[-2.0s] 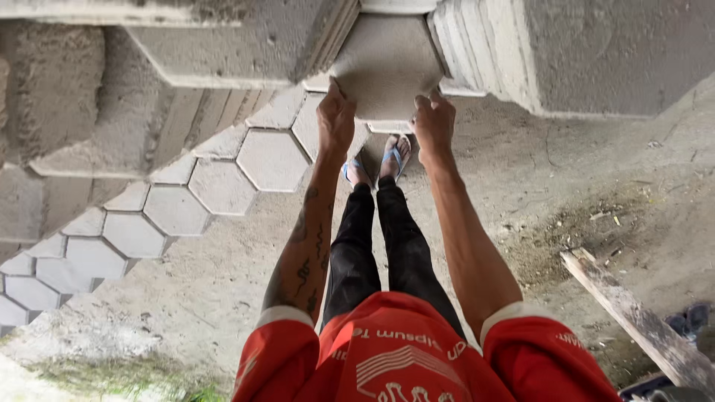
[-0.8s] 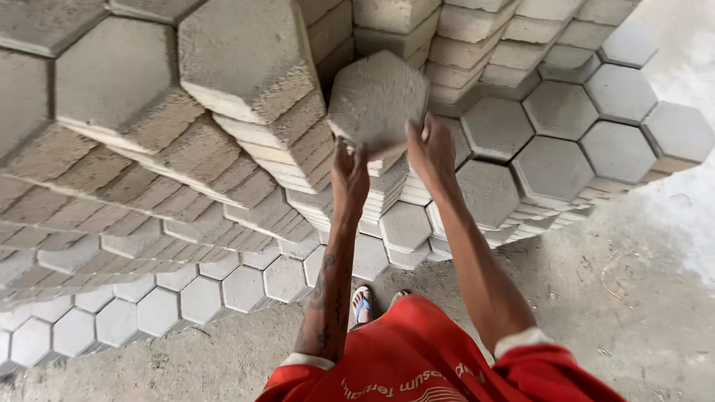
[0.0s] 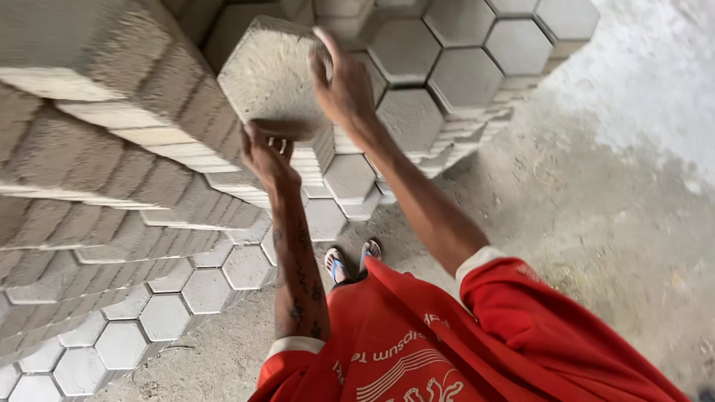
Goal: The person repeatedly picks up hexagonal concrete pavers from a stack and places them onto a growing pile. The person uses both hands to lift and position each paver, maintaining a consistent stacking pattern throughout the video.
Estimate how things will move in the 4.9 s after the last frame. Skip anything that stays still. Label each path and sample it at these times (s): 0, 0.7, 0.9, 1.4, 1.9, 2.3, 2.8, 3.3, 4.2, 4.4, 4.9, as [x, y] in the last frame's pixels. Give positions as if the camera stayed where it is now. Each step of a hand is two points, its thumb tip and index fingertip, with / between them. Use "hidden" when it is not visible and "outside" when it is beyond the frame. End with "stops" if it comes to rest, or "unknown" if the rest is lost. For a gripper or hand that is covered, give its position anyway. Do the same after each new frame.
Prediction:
gray hexagonal concrete paver: [271, 78] [356, 236] [357, 215] [353, 185] [351, 188] [349, 176] [350, 169] stops
gray hexagonal concrete paver: hidden hidden hidden hidden hidden hidden [253, 58] [253, 58] [277, 74] [282, 86] [343, 187]
left hand: [250, 126]/[245, 116] [330, 234]/[326, 234] [333, 207]/[329, 207] [339, 185]/[323, 174] [343, 194]/[343, 180] [340, 181]/[341, 166] [335, 195]/[327, 185] [275, 157]/[280, 146] [270, 116]/[255, 115] [273, 132]/[251, 129] [322, 201]/[305, 196]
right hand: [313, 53]/[316, 27] [379, 220]/[384, 219] [376, 199]/[382, 199] [369, 180]/[380, 174] [359, 207]/[356, 181] [354, 194]/[353, 166] [352, 187]/[357, 170] [289, 35]/[299, 30] [271, 40]/[283, 20] [286, 57]/[294, 32] [369, 179]/[374, 171]

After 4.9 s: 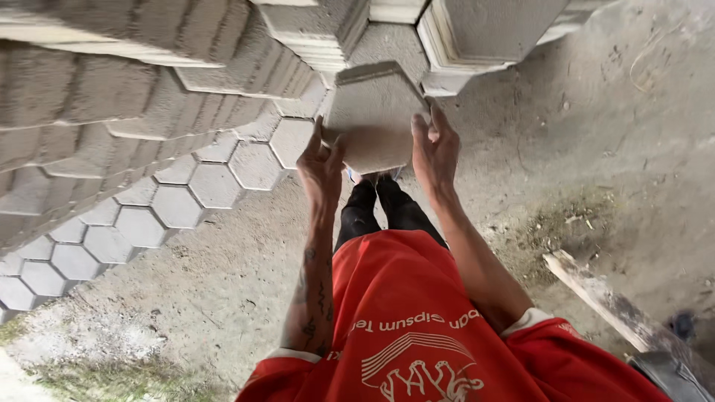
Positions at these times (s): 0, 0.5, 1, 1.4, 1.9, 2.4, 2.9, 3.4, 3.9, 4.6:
gray hexagonal concrete paver: [374, 117] [394, 90] [389, 68] [387, 66] [385, 42] [384, 67] stops
left hand: [341, 141]/[318, 125] [368, 94]/[353, 84] [385, 115]/[373, 88] [375, 111]/[379, 84] [374, 90]/[377, 61] [371, 106]/[370, 80] [320, 139]/[322, 129] [262, 17]/[245, 4] outside/[283, 37] [282, 4]/outside
right hand: [418, 118]/[426, 102] [424, 90]/[433, 82] [391, 116]/[404, 78] [393, 111]/[392, 88] [392, 94]/[389, 69] [397, 109]/[395, 81] [385, 92]/[391, 106] outside outside outside

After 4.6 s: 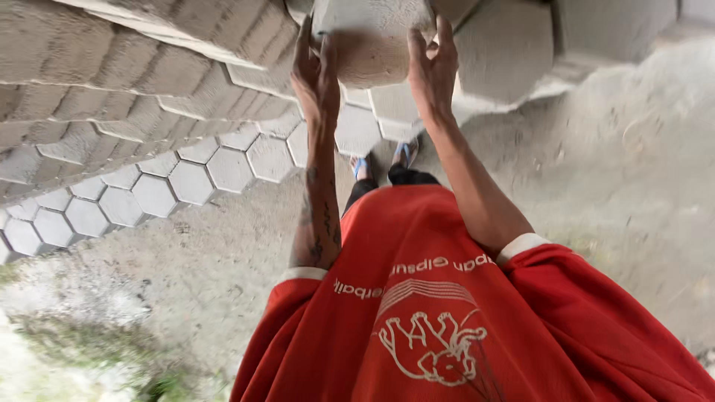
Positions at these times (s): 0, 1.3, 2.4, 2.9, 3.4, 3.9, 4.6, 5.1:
gray hexagonal concrete paver: [371, 39] [403, 111] [399, 91] [399, 91] [399, 91] hidden hidden hidden
gray hexagonal concrete paver: hidden hidden outside outside [343, 15] [362, 64] [407, 110] [412, 108]
left hand: [325, 42]/[307, 19] [384, 149]/[394, 117] [360, 94]/[357, 82] [311, 58]/[312, 55] [326, 58]/[327, 67] [328, 87]/[339, 85] [374, 119]/[370, 88] [387, 149]/[394, 122]
right hand: [416, 34]/[429, 12] [407, 150]/[419, 125] [403, 35]/[415, 22] outside/[373, 15] outside [406, 32]/[416, 17] [422, 133]/[455, 116] [413, 156]/[420, 126]

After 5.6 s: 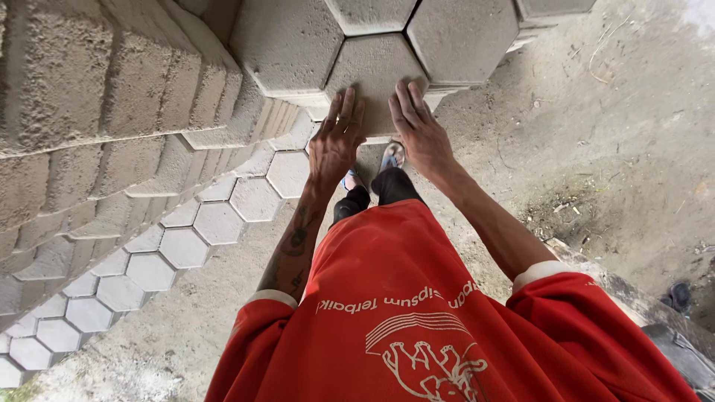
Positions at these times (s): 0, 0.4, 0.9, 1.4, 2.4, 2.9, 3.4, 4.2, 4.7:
left hand: [365, 138]/[363, 103] [367, 148]/[365, 114] [425, 145]/[429, 111] [454, 98]/[471, 52] [512, 66]/[503, 31] outside [606, 0]/outside outside [586, 56]/[578, 30]
right hand: [402, 128]/[388, 99] [397, 144]/[391, 111] [468, 134]/[484, 110] [514, 55]/[525, 73] [590, 34]/[571, 41] outside outside outside [661, 13]/outside

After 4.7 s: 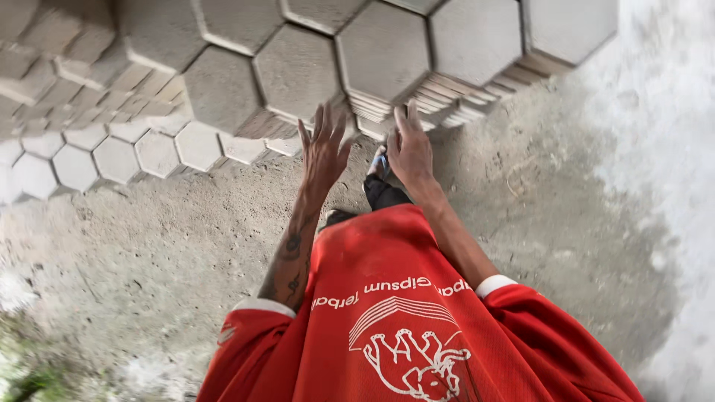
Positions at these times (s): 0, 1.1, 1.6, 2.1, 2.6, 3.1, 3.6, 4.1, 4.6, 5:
gray hexagonal concrete paver: hidden hidden outside outside outside outside outside [150, 171] [212, 122] [220, 120]
left hand: [353, 137]/[346, 115] [4, 220]/[4, 198] outside outside outside outside outside [142, 175]/[142, 158] [199, 126]/[200, 110] [202, 120]/[199, 122]
right hand: [394, 127]/[398, 103] [64, 176]/[85, 161] outside outside outside outside outside [163, 175]/[187, 182] [232, 134]/[245, 134] [236, 137]/[246, 144]

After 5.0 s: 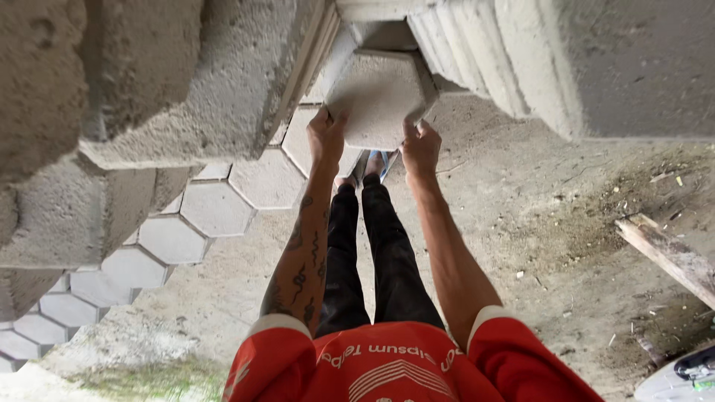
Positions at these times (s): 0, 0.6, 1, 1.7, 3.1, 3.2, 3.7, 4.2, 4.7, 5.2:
gray hexagonal concrete paver: [380, 99] [377, 79] [371, 62] stops
gray hexagonal concrete paver: hidden hidden hidden hidden hidden hidden hidden hidden [395, 280] [388, 113]
left hand: [345, 114]/[342, 121] [336, 101]/[339, 112] [346, 154]/[342, 141] outside unknown
right hand: [409, 116]/[415, 119] [409, 116]/[417, 108] [405, 141]/[410, 132] outside/[393, 352] unknown

